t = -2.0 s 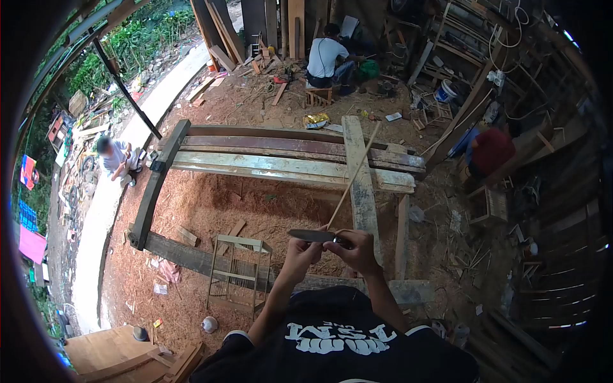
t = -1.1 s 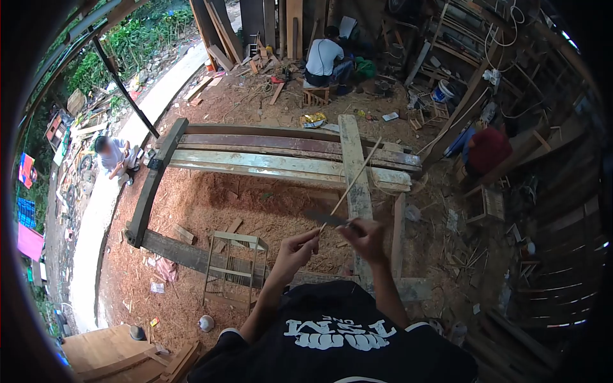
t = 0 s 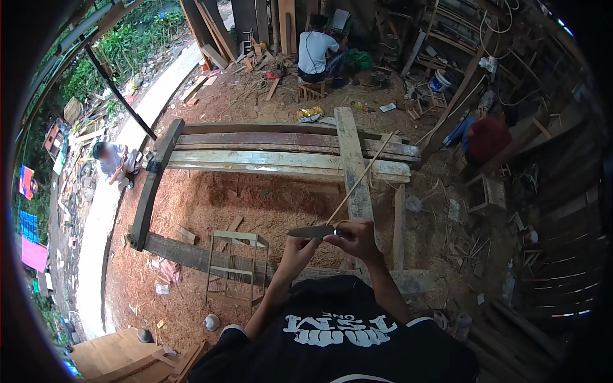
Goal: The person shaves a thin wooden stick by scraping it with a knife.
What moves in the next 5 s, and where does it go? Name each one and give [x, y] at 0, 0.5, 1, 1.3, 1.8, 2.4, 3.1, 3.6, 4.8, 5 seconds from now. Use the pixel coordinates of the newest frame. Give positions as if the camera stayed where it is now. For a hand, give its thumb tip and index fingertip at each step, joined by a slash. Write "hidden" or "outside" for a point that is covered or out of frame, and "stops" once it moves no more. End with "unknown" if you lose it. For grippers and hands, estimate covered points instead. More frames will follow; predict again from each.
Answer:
thin wooden stick: [359, 181] [346, 182] [353, 182] [341, 201] [338, 173] [352, 191] [333, 179] [346, 182] [318, 185] [312, 187]
knife with steel blade: [319, 231] [340, 208] [320, 230] [375, 187] [316, 215] [327, 234] [341, 204] [324, 220] [359, 200] [339, 216]
left hand: [320, 237]/[324, 225] [317, 235]/[319, 225] [317, 237]/[322, 228] [310, 247]/[315, 238] [317, 225]/[324, 221] [320, 241]/[321, 245] [313, 231]/[317, 217] [325, 221]/[330, 213] [304, 228]/[309, 217] [307, 219]/[310, 205]
right hand: [325, 239]/[336, 233] [345, 216]/[355, 220] [325, 236]/[340, 229] [376, 190]/[385, 197] [323, 231]/[329, 224] [334, 240]/[340, 232] [349, 215]/[356, 207] [334, 230]/[340, 219] [363, 211]/[369, 207] [344, 227]/[349, 221]

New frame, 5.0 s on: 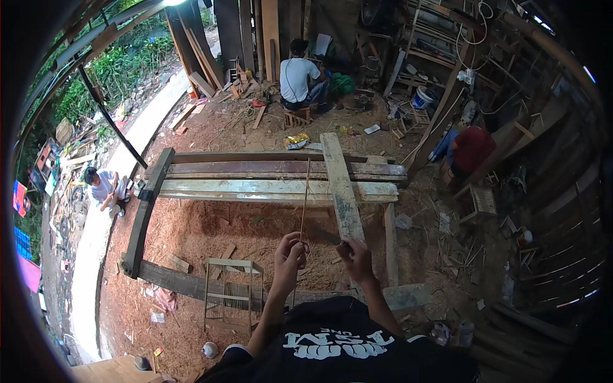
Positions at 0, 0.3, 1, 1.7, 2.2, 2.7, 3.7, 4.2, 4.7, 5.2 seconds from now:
thin wooden stick: [304, 213] [324, 214] [322, 249] [312, 254] [279, 245] [316, 227] [312, 237] [298, 241] [307, 246] [287, 234]
knife with steel blade: [330, 238] [312, 248] [332, 231] [315, 249] [360, 207] [307, 237] [304, 250] [331, 226] [322, 230] [334, 227]
left hand: [300, 243]/[302, 229] [311, 252]/[314, 238] [305, 273]/[309, 263] [307, 265]/[310, 253] [277, 255]/[280, 246] [309, 241]/[314, 233] [305, 250]/[310, 238] [292, 253]/[297, 245] [299, 260]/[303, 248] [283, 245]/[288, 236]
right hand: [336, 248]/[341, 242] [319, 257]/[327, 248] [337, 242]/[347, 234] [323, 255]/[333, 245] [366, 218]/[373, 216] [316, 245]/[322, 238] [313, 255]/[318, 247] [337, 235]/[345, 228] [330, 237]/[339, 227] [339, 238]/[347, 235]

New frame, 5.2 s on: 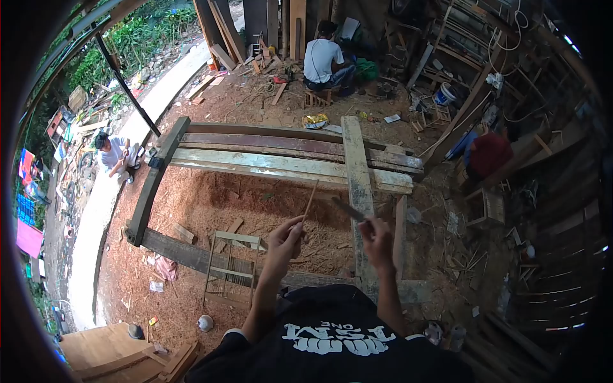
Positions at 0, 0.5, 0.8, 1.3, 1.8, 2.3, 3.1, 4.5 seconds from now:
thin wooden stick: [305, 214] [329, 216] [316, 215] [325, 208] [313, 189] [331, 211] [330, 236] [338, 227]
knife with steel blade: [352, 213] [323, 225] [351, 203] [334, 194] [339, 193] [319, 224] [356, 227] [330, 235]
left hand: [299, 225]/[305, 217] [319, 231]/[326, 227] [312, 223]/[319, 217] [321, 215]/[325, 207] [308, 197]/[312, 189] [323, 225]/[328, 211] [323, 251]/[327, 238] [327, 244]/[329, 249]
right hand: [357, 225]/[364, 222] [331, 234]/[338, 222] [355, 209]/[364, 205] [341, 200]/[352, 196] [345, 201]/[351, 200] [327, 234]/[334, 225] [361, 239]/[372, 233] [337, 247]/[345, 237]

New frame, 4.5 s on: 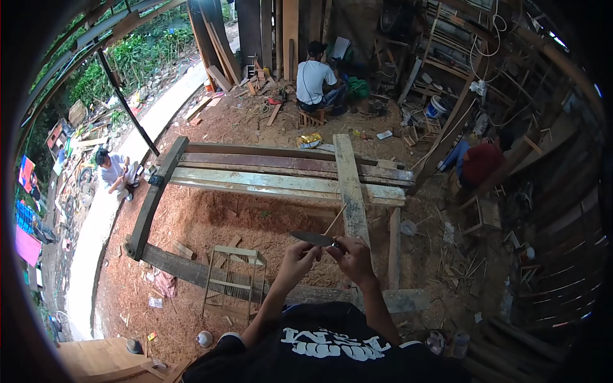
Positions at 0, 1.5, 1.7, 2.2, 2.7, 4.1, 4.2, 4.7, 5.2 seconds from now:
thin wooden stick: [327, 233] [311, 230] [320, 221] [312, 233] [323, 233] [300, 230] [304, 222] [319, 231] [313, 230]
knife with steel blade: [319, 239] [350, 210] [326, 229] [356, 219] [315, 242] [364, 207] [336, 222] [331, 217] [324, 223]
left hand: [317, 248]/[319, 253] [305, 238]/[311, 231] [312, 236]/[319, 238] [304, 245]/[312, 235] [313, 247]/[319, 238] [293, 242]/[297, 232] [298, 233]/[303, 224] [309, 245]/[316, 233] [311, 235]/[318, 232]
right hand: [326, 250]/[334, 241] [351, 218]/[360, 214] [330, 237]/[340, 230] [358, 226]/[367, 223] [323, 250]/[331, 242] [367, 215]/[376, 217] [343, 230]/[350, 228] [337, 225]/[350, 221] [328, 232]/[338, 228]

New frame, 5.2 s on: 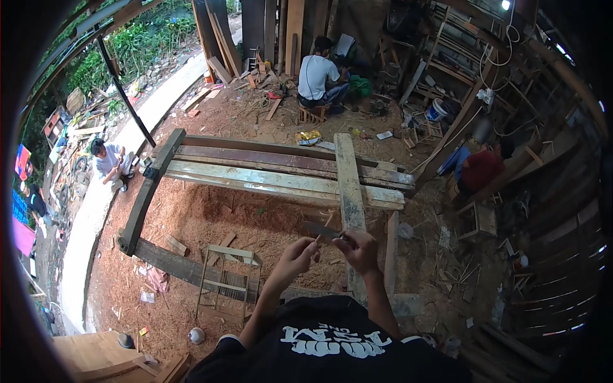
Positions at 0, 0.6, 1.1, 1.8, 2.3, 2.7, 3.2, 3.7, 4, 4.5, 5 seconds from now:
thin wooden stick: [317, 239] [306, 252] [308, 246] [328, 246] [315, 237] [326, 232] [329, 220] [308, 226] [309, 216] [324, 239] [305, 259]
knife with steel blade: [329, 232] [369, 216] [337, 237] [313, 258] [358, 226] [321, 241] [320, 230] [405, 193] [349, 213] [314, 252] [405, 213]
left hand: [315, 245]/[322, 241] [303, 259]/[307, 251] [306, 249]/[313, 247] [320, 262]/[324, 245] [308, 249]/[313, 235] [321, 245]/[325, 231] [324, 234]/[327, 220] [301, 238]/[307, 227] [307, 226]/[311, 215] [316, 254]/[321, 240] [299, 268]/[305, 256]
right hand: [332, 242]/[342, 237] [359, 232]/[370, 233] [340, 248]/[346, 246] [320, 266]/[333, 254] [359, 237]/[366, 237] [330, 250]/[335, 243] [328, 239]/[336, 234] [403, 198]/[402, 202] [352, 223]/[354, 223] [323, 259]/[331, 251] [408, 225]/[408, 227]

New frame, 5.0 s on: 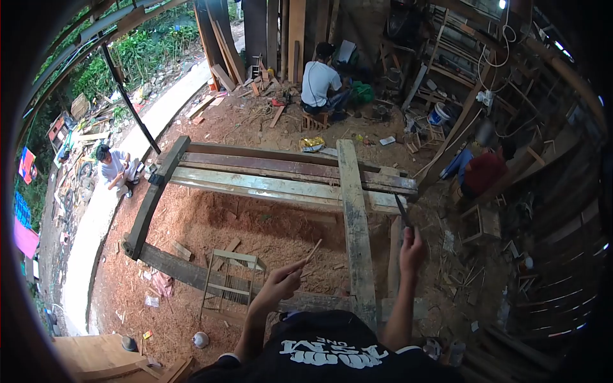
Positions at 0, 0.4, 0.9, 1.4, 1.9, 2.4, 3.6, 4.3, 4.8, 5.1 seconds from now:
thin wooden stick: [306, 261] [320, 230] [321, 236] [311, 249] [326, 242] [305, 254] [308, 205] [351, 196] [350, 197] [334, 226]
knife with steel blade: [404, 216] [326, 240] [315, 247] [359, 231] [322, 251] [358, 227] [344, 255] [315, 256] [313, 257] [372, 220]
left hand: [299, 270]/[306, 259] [312, 245]/[317, 231] [312, 250]/[319, 238] [304, 260]/[311, 247] [318, 256]/[324, 250] [318, 249]/[323, 238] [318, 242]/[322, 241] [318, 258]/[323, 256] [315, 264]/[322, 258] [309, 270]/[314, 273]
right hand: [407, 227]/[408, 230] [332, 247]/[338, 242] [321, 255]/[328, 245] [365, 241]/[366, 240] [327, 258]/[337, 252] [344, 224]/[347, 226] [338, 250]/[334, 255] [320, 265]/[329, 257] [319, 266]/[330, 254] [369, 226]/[371, 227]

